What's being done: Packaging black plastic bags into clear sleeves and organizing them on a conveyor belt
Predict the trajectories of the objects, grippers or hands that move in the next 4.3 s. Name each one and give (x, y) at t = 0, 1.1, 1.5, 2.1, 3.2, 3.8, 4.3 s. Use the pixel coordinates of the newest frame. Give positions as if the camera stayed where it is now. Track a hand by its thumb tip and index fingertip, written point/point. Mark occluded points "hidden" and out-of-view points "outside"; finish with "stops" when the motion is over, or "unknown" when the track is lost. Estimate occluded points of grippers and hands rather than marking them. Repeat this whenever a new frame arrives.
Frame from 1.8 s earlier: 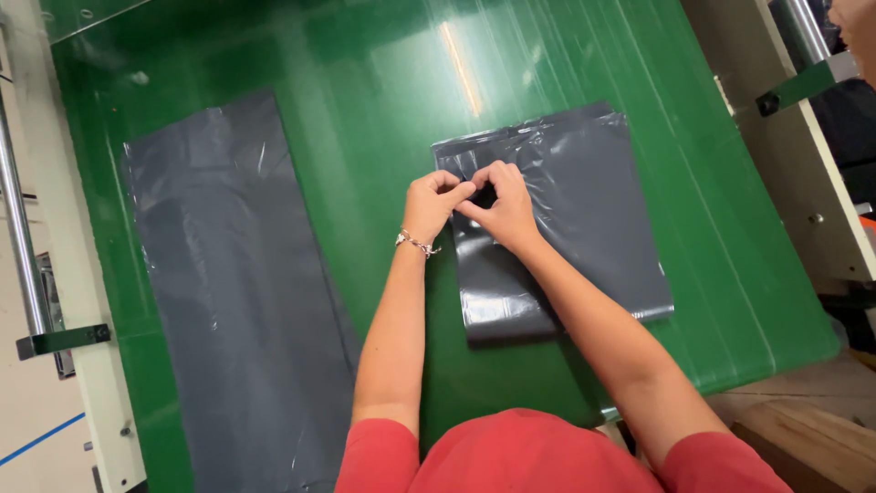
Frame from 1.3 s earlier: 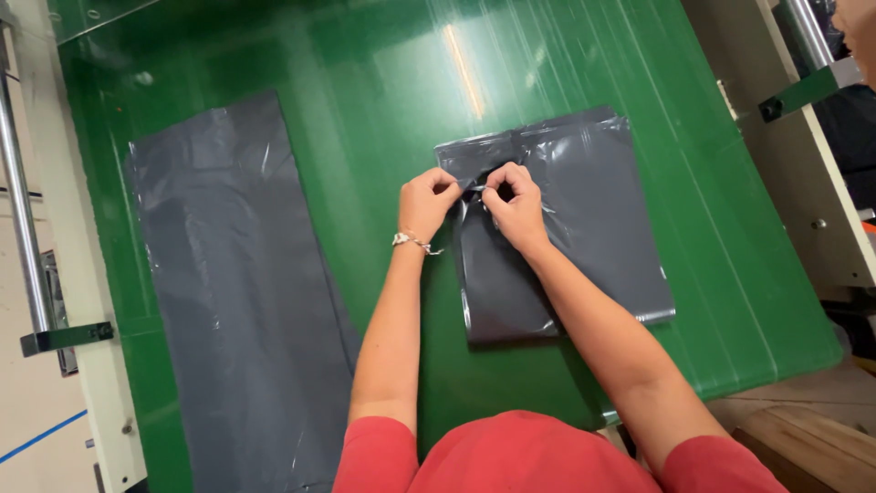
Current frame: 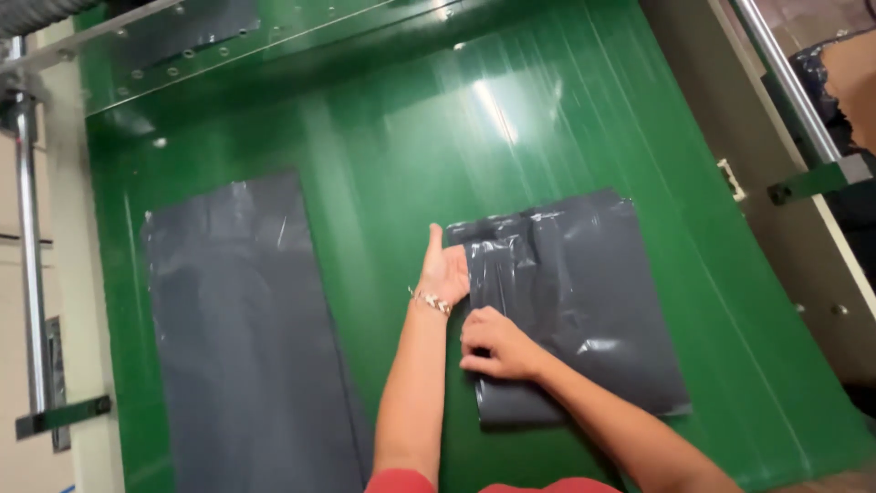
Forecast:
left hand: (436, 225)/(491, 242) (441, 216)/(496, 226) (454, 236)/(462, 246) (621, 265)/(617, 261) (601, 251)/(595, 244) (611, 262)/(601, 256) (616, 263)/(605, 262)
right hand: (455, 364)/(472, 360) (509, 299)/(496, 298) (603, 230)/(609, 183) outside (608, 254)/(616, 252) (616, 255)/(624, 258) (618, 258)/(620, 254)

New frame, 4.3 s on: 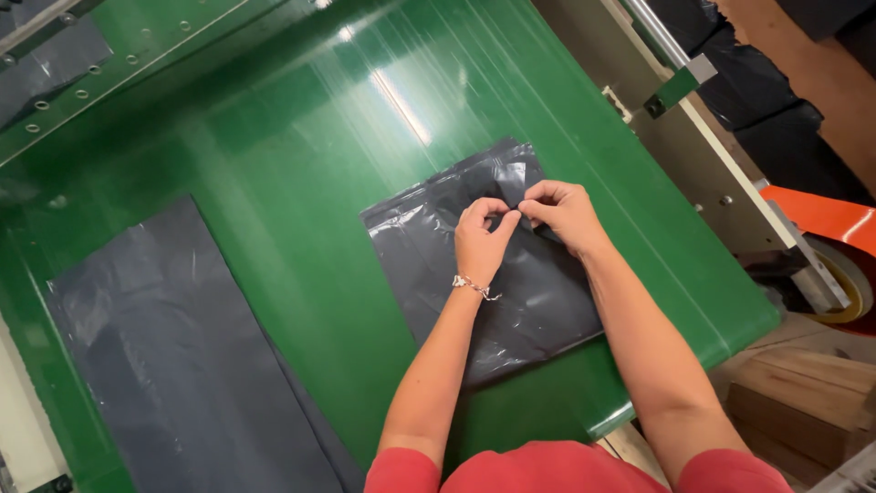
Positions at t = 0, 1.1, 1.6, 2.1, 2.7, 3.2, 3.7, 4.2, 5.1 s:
black plastic bag stack: (486, 264) (482, 262) (482, 261) (484, 262) (486, 261) (483, 260) (482, 259) (489, 261) (501, 319)
left hand: (517, 213)/(507, 215) (524, 218)/(507, 216) (523, 216)/(509, 209) (511, 209)/(507, 209) (543, 252)/(535, 232) (552, 287)/(540, 235) (547, 280)/(534, 227) (547, 274)/(529, 214) (471, 401)/(456, 370)
right hand: (521, 208)/(521, 203) (518, 197)/(522, 197) (523, 205)/(523, 198) (544, 183)/(551, 171) (518, 169)/(518, 181) (510, 144)/(504, 164) (506, 147)/(497, 163) (495, 185)/(500, 134) (581, 339)/(568, 321)

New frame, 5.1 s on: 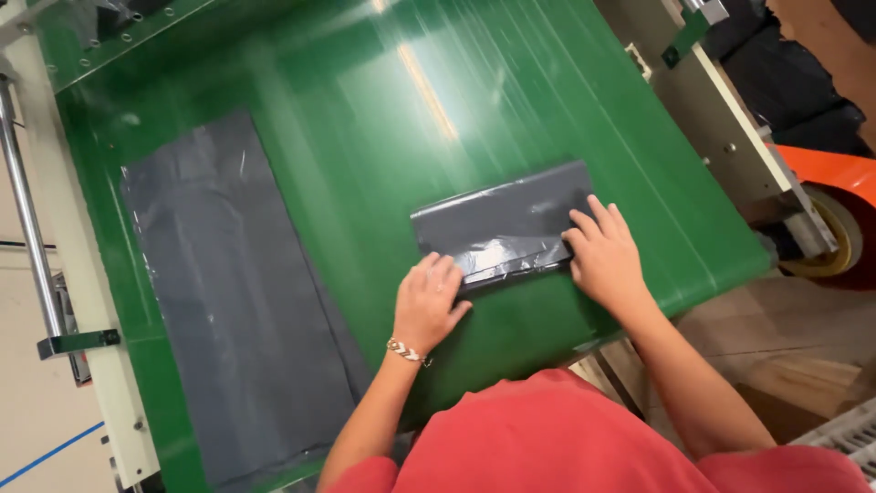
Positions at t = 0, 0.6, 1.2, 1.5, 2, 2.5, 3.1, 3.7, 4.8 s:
black plastic bag stack: (506, 226) (528, 271) (541, 260) stops
black plastic bag stack: (239, 301) (239, 301) (239, 301) (268, 277) (272, 280) (318, 300) (352, 253) (340, 258) (327, 331)
left hand: (470, 303)/(460, 268) (485, 238)/(509, 269) (445, 324)/(413, 293) (356, 450)/(296, 412) (336, 411)/(317, 398) outside/(272, 487) (221, 253)/(208, 248) (274, 267)/(286, 261) (314, 323)/(299, 294)
right hand: (578, 256)/(568, 237) (543, 320)/(556, 328) (459, 342)/(453, 324) (369, 365)/(355, 346) (360, 383)/(289, 366) (397, 398)/(388, 393) (321, 187)/(335, 161) (312, 191)/(304, 168) (280, 371)/(270, 323)

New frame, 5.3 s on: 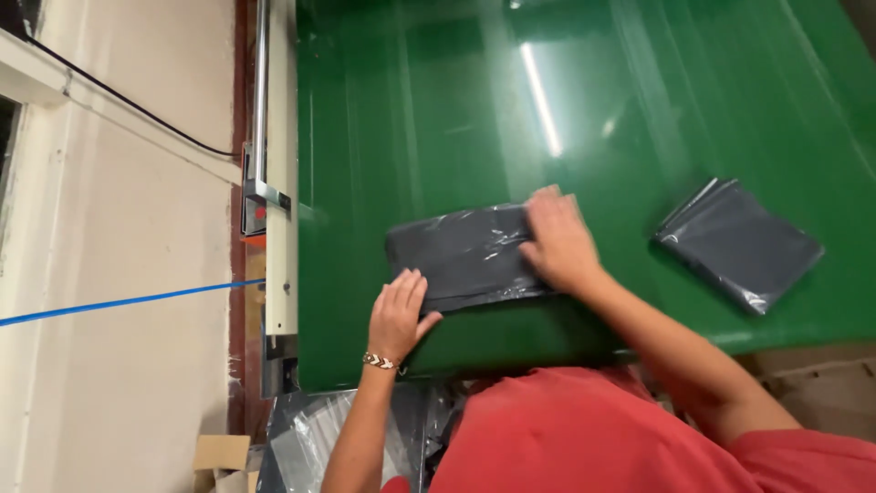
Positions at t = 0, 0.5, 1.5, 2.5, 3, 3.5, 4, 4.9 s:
black plastic bag stack: (738, 245) (738, 245) (750, 246) (539, 263) (518, 294) (536, 271) (537, 294) (621, 310)
black plastic bag stack: (476, 256) (521, 270) (515, 276) (546, 291) (525, 306) (537, 286) (534, 309) (616, 319)
clear plastic sleeve: (328, 445) (328, 445) (328, 445) (328, 445) (328, 445) (326, 457) outside (510, 214)
left hand: (443, 315)/(425, 278) (455, 248)/(492, 287) (727, 226)/(709, 209) (523, 240)/(498, 242) (421, 377)/(402, 372) (379, 433)/(375, 436) outside (548, 258)/(539, 254)
right hand: (523, 246)/(529, 201) (543, 317)/(536, 320) (804, 261)/(849, 244) (565, 270)/(573, 238) (525, 283)/(525, 271) (539, 263)/(540, 253) (545, 279)/(544, 268) (651, 298)/(647, 276)

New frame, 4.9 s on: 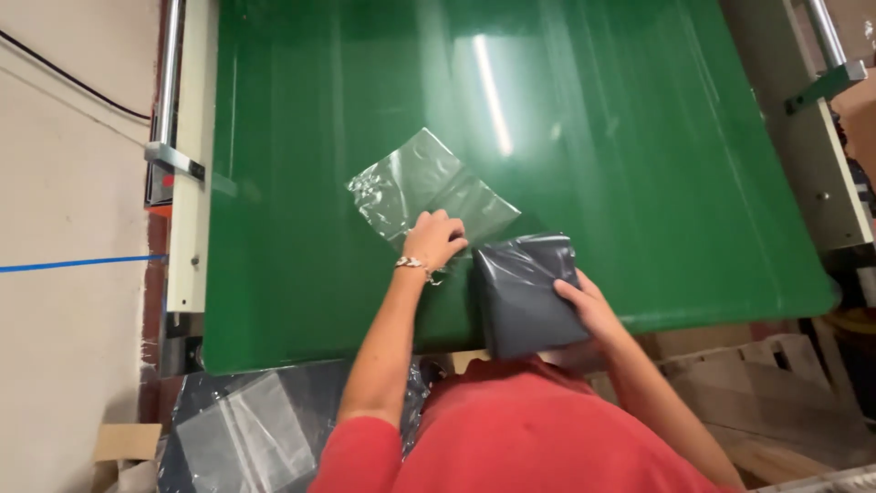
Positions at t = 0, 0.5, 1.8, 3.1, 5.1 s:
black plastic bag stack: (528, 294) (478, 278) (476, 276) (501, 285) (472, 270)
black plastic bag stack: (523, 303) (478, 285) (479, 282) (503, 296) (471, 278)
clear plastic sleeve: (431, 199) (425, 194) (444, 206) (483, 274) (484, 267)
small white paper label: (239, 362) (239, 362) (239, 362) (239, 362) (182, 402)
left hand: (467, 243)/(459, 240) (479, 236)/(471, 222) (425, 267)/(426, 279) (428, 329)/(431, 340) (185, 394)/(176, 407)
right hand: (553, 284)/(553, 264) (499, 274)/(509, 250) (497, 218)/(499, 223) (552, 254)/(547, 249) (522, 210)/(519, 208)

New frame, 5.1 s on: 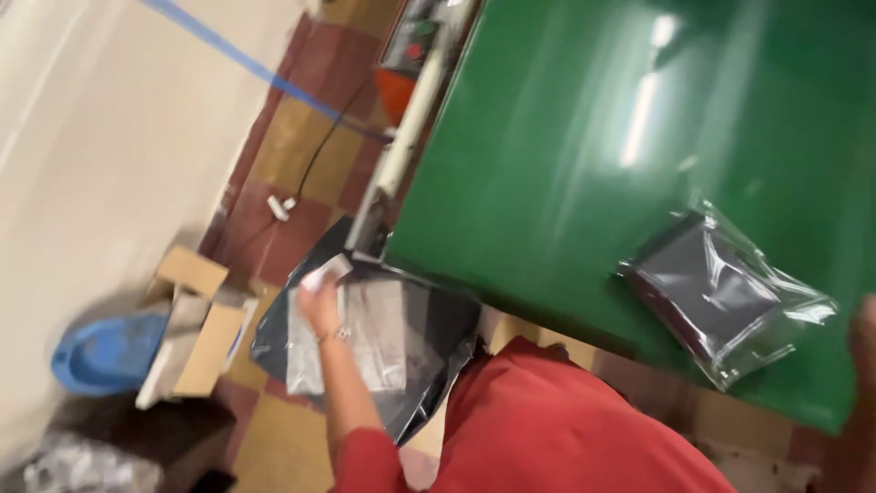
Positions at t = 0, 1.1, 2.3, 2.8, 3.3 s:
black plastic bag stack: (705, 290) (695, 278) (729, 268) (692, 271) outside
black plastic bag stack: (699, 297) (690, 283) (723, 271) (687, 273) outside
clear plastic sleeve: (725, 294) (720, 289) (750, 280) (712, 286) outside
small white paper label: (327, 273) (786, 365) (700, 284) (666, 281) hidden
left hand: (334, 267)/(314, 273) (750, 326)/(741, 322) (798, 338)/(780, 328) (770, 311)/(771, 279) outside
right hand: (832, 262)/(825, 257) (798, 386)/(796, 382) (756, 297)/(723, 278) (766, 366)/(712, 345) outside

